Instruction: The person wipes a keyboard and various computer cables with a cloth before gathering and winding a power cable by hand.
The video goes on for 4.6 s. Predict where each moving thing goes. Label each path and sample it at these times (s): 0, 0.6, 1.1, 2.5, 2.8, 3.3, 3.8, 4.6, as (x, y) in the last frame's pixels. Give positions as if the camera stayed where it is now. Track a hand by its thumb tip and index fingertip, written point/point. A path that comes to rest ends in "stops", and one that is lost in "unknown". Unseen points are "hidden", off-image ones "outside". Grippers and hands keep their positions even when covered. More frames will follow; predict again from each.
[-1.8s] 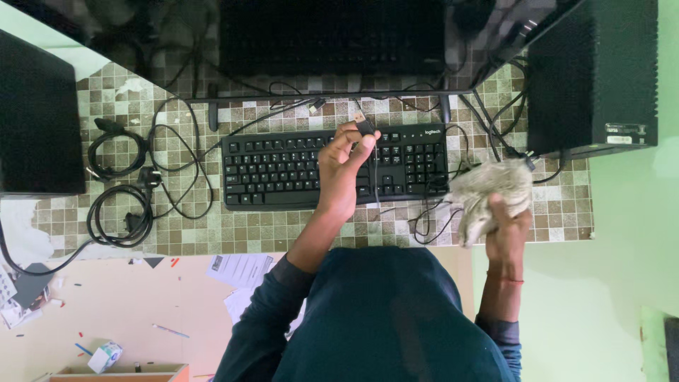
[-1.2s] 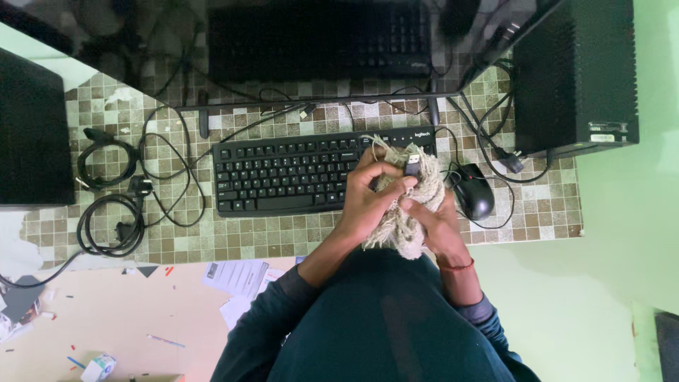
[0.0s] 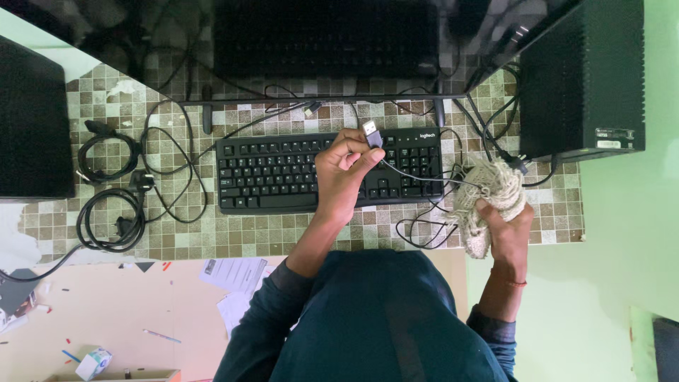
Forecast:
frayed beige cloth: (486, 195) (485, 182) (442, 192) (442, 180) (423, 197) (418, 197) (418, 204) (446, 191)
thin black USB mouse cable: (395, 170) (396, 184) (406, 181) (392, 185) (389, 179) (384, 175) (387, 163) (361, 148)
left hand: (382, 155)/(377, 157) (393, 166)/(390, 164) (413, 188)/(404, 180) (395, 173)/(400, 175) (402, 168)/(403, 178) (398, 168)/(400, 170) (387, 163)/(391, 161) (341, 132)/(348, 135)
right hand: (481, 204)/(485, 184) (472, 192)/(477, 181) (432, 203)/(439, 181) (437, 188)/(444, 168) (419, 204)/(415, 186) (412, 206)/(417, 185) (411, 214)/(420, 186) (441, 211)/(458, 184)

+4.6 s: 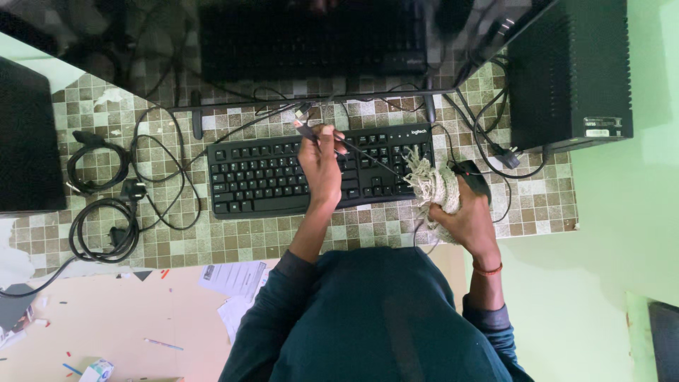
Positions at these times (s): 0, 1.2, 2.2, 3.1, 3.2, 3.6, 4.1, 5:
frayed beige cloth: (435, 186) (414, 186) (400, 192) (447, 198) (442, 199) (420, 204) (408, 207) (469, 195)
thin black USB mouse cable: (350, 146) (419, 210) (336, 165) (309, 159) (330, 163) (383, 192) (375, 192) (314, 156)
left hand: (329, 130)/(336, 134) (421, 219)/(430, 199) (345, 156)/(341, 161) (309, 146)/(310, 149) (339, 155)/(339, 161) (386, 182)/(395, 192) (384, 189)/(387, 186) (295, 142)/(300, 141)
right hand: (431, 206)/(446, 179) (411, 208)/(424, 193) (403, 208)/(420, 182) (444, 208)/(453, 189) (440, 208)/(443, 191) (417, 215)/(419, 196) (407, 223)/(410, 197) (466, 207)/(474, 191)

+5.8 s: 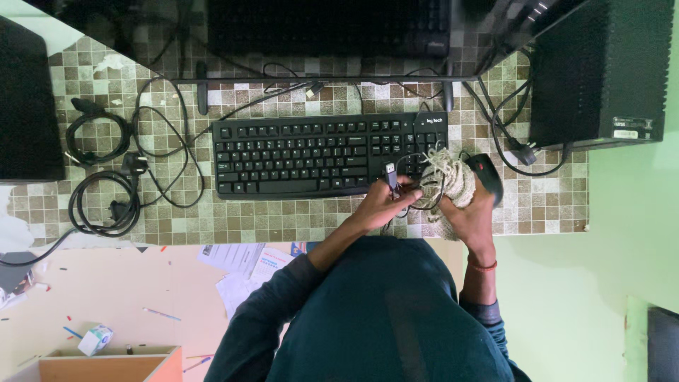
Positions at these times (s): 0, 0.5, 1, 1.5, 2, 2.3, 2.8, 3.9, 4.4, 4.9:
frayed beige cloth: (448, 184) (472, 173) (491, 174) (470, 183) (443, 194) (442, 207) (443, 199) (513, 213) (482, 189) (488, 207)
thin black USB mouse cable: (412, 183) (410, 176) (326, 120) (362, 152) (403, 187) (408, 190) (351, 134) (319, 152) (396, 173) (435, 176)
black computer mouse: (486, 177) (486, 177) (486, 177) (486, 177) (486, 177) (486, 177) (486, 177) (486, 177) (510, 179) (490, 168)
left hand: (418, 196)/(416, 192) (407, 186)/(412, 192) (319, 122)/(322, 136) (378, 157)/(379, 163) (417, 185)/(418, 197) (421, 192)/(426, 196) (358, 138)/(358, 133) (318, 142)/(320, 145) (400, 183)/(402, 185) (437, 182)/(434, 172)
right hand: (443, 192)/(450, 169) (464, 182)/(481, 165) (484, 183)/(500, 171) (466, 186)/(479, 166) (434, 207)/(447, 184) (434, 221)/(450, 200) (438, 213)/(461, 195) (509, 213)/(523, 202) (464, 200)/(508, 183) (482, 207)/(493, 201)

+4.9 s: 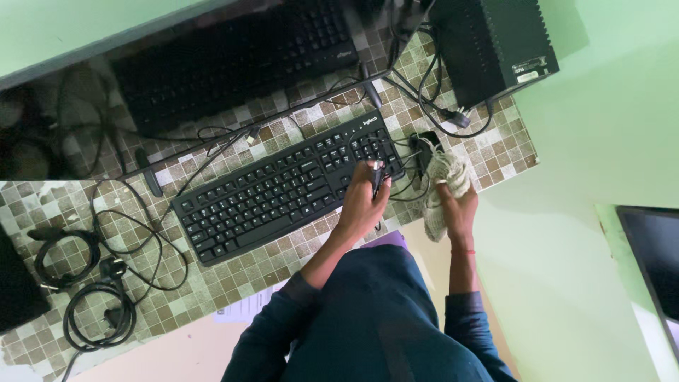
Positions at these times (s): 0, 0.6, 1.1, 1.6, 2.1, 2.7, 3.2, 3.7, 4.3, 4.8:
frayed beige cloth: (445, 183) (521, 128) (519, 118) (525, 120) (529, 123) (459, 149) (456, 124) (420, 134) (416, 118) (432, 100)
thin black USB mouse cable: (386, 175) (371, 163) stops
black computer mouse: (426, 151) (432, 165) stops
thick black power cable with three-pin plug: (454, 117) (454, 117) (454, 117) (454, 124) (443, 101) (432, 97) (433, 138) (430, 178) (418, 133) (393, 136)
left hand: (388, 181)/(382, 173) (436, 139)/(402, 98) (449, 94)/(428, 77) (443, 126)/(448, 116) (468, 104)/(463, 93) (462, 175)/(458, 158) (443, 165)/(444, 157) (430, 171)/(417, 151) (433, 163)/(421, 153) (393, 161)/(403, 155)
right hand: (439, 184)/(446, 175) (519, 131)/(514, 123) (520, 124)/(509, 111) (528, 124)/(517, 112) (544, 115)/(520, 104) (458, 149)/(452, 120) (444, 92)/(428, 101) (432, 138)/(428, 96) (412, 92)/(398, 102) (446, 57)/(420, 58)

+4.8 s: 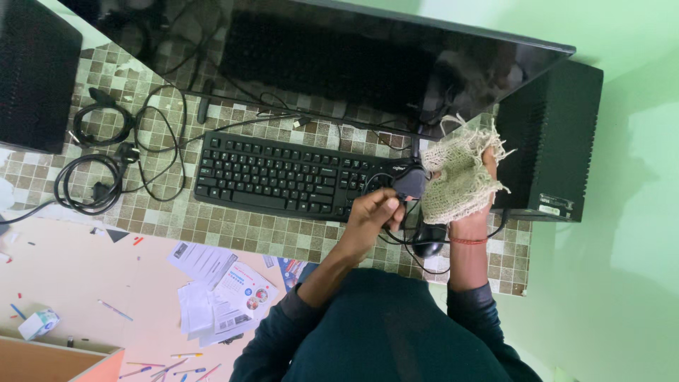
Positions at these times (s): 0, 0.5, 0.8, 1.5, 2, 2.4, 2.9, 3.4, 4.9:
frayed beige cloth: (458, 176) (400, 179) (401, 195) (373, 215) (430, 189) (394, 188) (376, 208) (419, 197) (369, 191)
thick black power cable with three-pin plug: (410, 185) (397, 160) (369, 147) (374, 140) (392, 146) (383, 161) (329, 157) (339, 166) (376, 173)
left hand: (394, 200)/(406, 203) (389, 188)/(397, 186) (364, 164)/(375, 156) (337, 157)/(373, 145) (382, 165)/(391, 152) (374, 183)/(386, 170) (302, 143)/(312, 128) (260, 144)/(277, 138) (312, 200)/(306, 187)
right hand: (490, 149)/(469, 136) (396, 191)/(400, 169) (401, 200)/(404, 179) (375, 215)/(376, 185) (455, 177)/(435, 160) (387, 187)/(385, 168) (372, 219)/(371, 198) (414, 204)/(422, 186) (372, 211)/(375, 185)

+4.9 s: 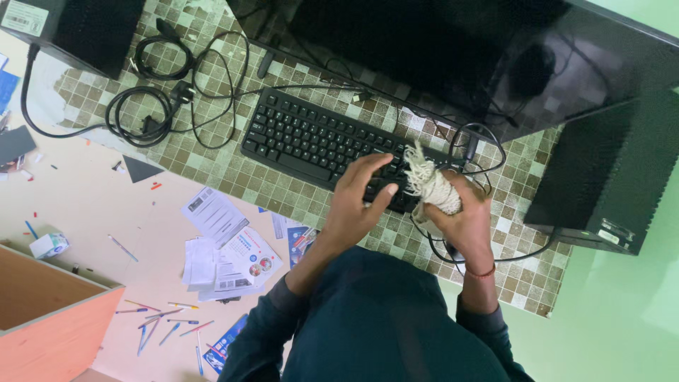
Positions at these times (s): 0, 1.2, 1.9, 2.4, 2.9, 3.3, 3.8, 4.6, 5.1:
frayed beige cloth: (431, 185) (505, 186) (425, 190) (400, 179) (466, 168) (489, 181) (478, 204) (525, 187) (505, 195)
thick black power cable with three-pin plug: (451, 168) (429, 124) (377, 156) (376, 182) (406, 175) (422, 159) (441, 199) (440, 160) (399, 141)
left hand: (383, 178)/(380, 164) (337, 152)/(353, 170) (318, 163)/(305, 142) (375, 184)/(371, 177) (386, 188)/(382, 173) (370, 161)/(366, 148) (444, 198)/(440, 185) (395, 165)/(392, 151) (316, 139)/(312, 137)
right hand: (428, 205)/(439, 180) (498, 185)/(521, 173) (424, 201)/(436, 179) (399, 194)/(414, 161) (461, 165)/(491, 155) (486, 188)/(515, 165) (472, 212)/(494, 186) (514, 181)/(559, 170) (499, 200)/(531, 182)

